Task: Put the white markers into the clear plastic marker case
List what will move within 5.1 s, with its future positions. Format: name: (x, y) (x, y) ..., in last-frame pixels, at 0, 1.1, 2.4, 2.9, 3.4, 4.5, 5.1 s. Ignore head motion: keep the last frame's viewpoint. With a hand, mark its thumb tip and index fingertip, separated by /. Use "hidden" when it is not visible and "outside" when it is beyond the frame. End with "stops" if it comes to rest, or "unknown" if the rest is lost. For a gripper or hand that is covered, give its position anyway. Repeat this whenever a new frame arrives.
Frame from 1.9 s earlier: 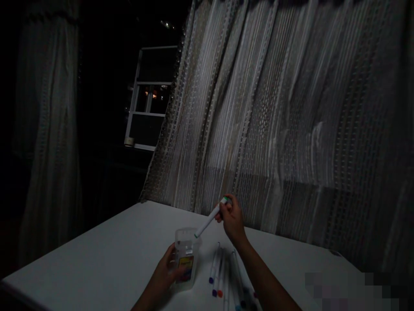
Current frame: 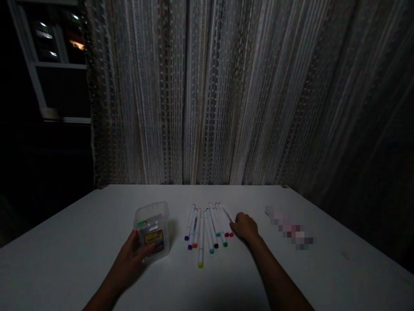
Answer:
white marker with neon yellow cap: (230, 219) (192, 190) (157, 226) stops
left hand: (154, 239)/(151, 228) (155, 239)/(154, 223) (155, 239)/(152, 219) (155, 240)/(153, 219) (155, 240)/(153, 224) (154, 240)/(152, 228) (154, 240)/(151, 228)
right hand: (234, 222)/(236, 221) (201, 184)/(202, 186) (156, 212)/(146, 218) (153, 217)/(146, 219) (157, 229)/(144, 229) (229, 219)/(230, 221) (229, 221)/(229, 224)

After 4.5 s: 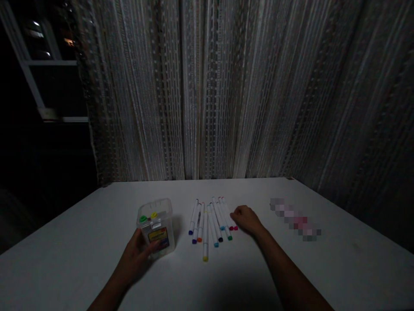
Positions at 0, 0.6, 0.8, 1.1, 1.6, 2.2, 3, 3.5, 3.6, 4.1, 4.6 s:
clear plastic marker case: (157, 229) (157, 228) (157, 228) (157, 229) (155, 231) (153, 233) (154, 234) (172, 226) (174, 226) (173, 226) (170, 225)
white marker with pink cap: (229, 213) (229, 213) (229, 213) (229, 211) (218, 189) (160, 218) (172, 222) stops
right hand: (233, 213)/(234, 215) (233, 216)/(234, 218) (233, 216)/(234, 219) (235, 219)/(236, 218) (224, 189)/(224, 193) (149, 204)/(157, 209) (164, 204)/(160, 201) (232, 208)/(232, 210) (231, 212)/(232, 214) (231, 215)/(233, 216) (233, 215)/(235, 214)

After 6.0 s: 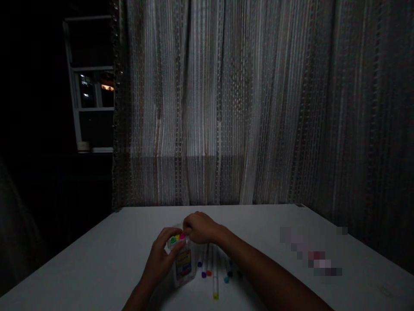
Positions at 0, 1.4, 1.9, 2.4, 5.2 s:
clear plastic marker case: (183, 257) (187, 253) (186, 255) (189, 256) (188, 250)
white marker with dark green cap: hidden (241, 236) (202, 214) (182, 234) (179, 239)
left hand: (183, 239)/(183, 232) (187, 241)/(185, 232) (182, 238)/(180, 235) (183, 238)/(177, 225) (231, 279)/(233, 284)
right hand: (187, 231)/(185, 231) (246, 242)/(248, 244) (212, 200)/(210, 204) (177, 227)/(175, 225) unknown

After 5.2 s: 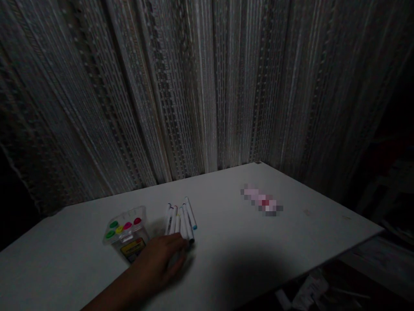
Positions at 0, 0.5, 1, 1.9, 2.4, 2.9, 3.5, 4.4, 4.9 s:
clear plastic marker case: (128, 236) (128, 236) (128, 236) (128, 236) (128, 236) (128, 236) (133, 240) (130, 244) (126, 245)
white marker with light blue cap: (190, 213) (190, 213) (190, 213) (195, 210) (196, 204) (105, 200) (101, 213) hidden hidden

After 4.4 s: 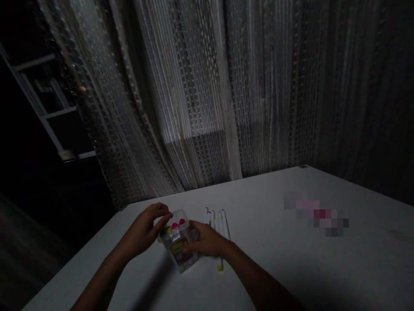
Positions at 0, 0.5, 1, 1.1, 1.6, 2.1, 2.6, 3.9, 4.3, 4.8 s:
clear plastic marker case: (180, 243) (180, 243) (179, 243) (181, 243) (179, 243) (176, 244) (179, 244) (181, 240) (184, 235) (185, 236)
white marker with black cap: (226, 227) (226, 227) (225, 209) (221, 202) (183, 203) (177, 206) (177, 211) (180, 224) stops
white marker with turquoise cap: (221, 226) (221, 226) (221, 226) (221, 226) (221, 226) (221, 226) (221, 226) (221, 226) (224, 237) (220, 206)
left hand: (171, 216)/(172, 221) (171, 219)/(173, 224) (164, 217)/(169, 222) (163, 217)/(168, 223) (161, 219)/(167, 218) (166, 227)/(170, 228) (170, 220)/(172, 221) (174, 223)/(176, 218) (176, 220)/(177, 213) (178, 226)/(176, 216)
right hand: (186, 247)/(185, 225) (227, 231)/(228, 227) (227, 217)/(228, 216) (225, 208)/(225, 208) (188, 197)/(191, 198) (181, 198)/(183, 199) (172, 204)/(178, 204) (215, 216)/(216, 217) (222, 235)/(223, 228) (220, 214)/(223, 212)

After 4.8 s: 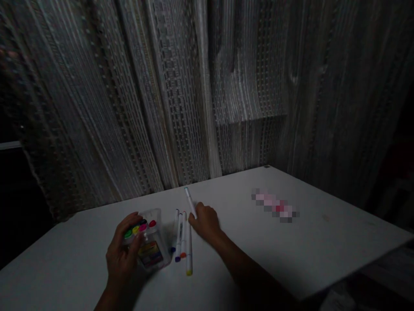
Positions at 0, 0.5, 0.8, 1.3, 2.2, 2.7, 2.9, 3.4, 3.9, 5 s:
white marker with turquoise cap: (192, 205) (177, 188) (167, 191) (146, 219) (152, 224) stops
white marker with yellow cap: (189, 248) (189, 248) (189, 248) (189, 248) (189, 248) (196, 240) (193, 221) (185, 207) (180, 191) (177, 192)
left hand: (140, 231)/(139, 220) (145, 225)/(145, 216) (145, 225)/(144, 216) (144, 228)/(143, 217) (144, 230)/(141, 217) (144, 231)/(139, 217) (144, 230)/(140, 217) (145, 230)/(139, 216) (129, 211)/(135, 199) (134, 216)/(137, 220)
right hand: (192, 213)/(195, 211) (185, 193)/(182, 189) (177, 185)/(177, 188) (139, 211)/(147, 209) (182, 218)/(186, 218) (190, 228)/(192, 223) (191, 212)/(191, 213) (187, 211)/(186, 203) (189, 195)/(192, 197) (188, 186)/(189, 191)

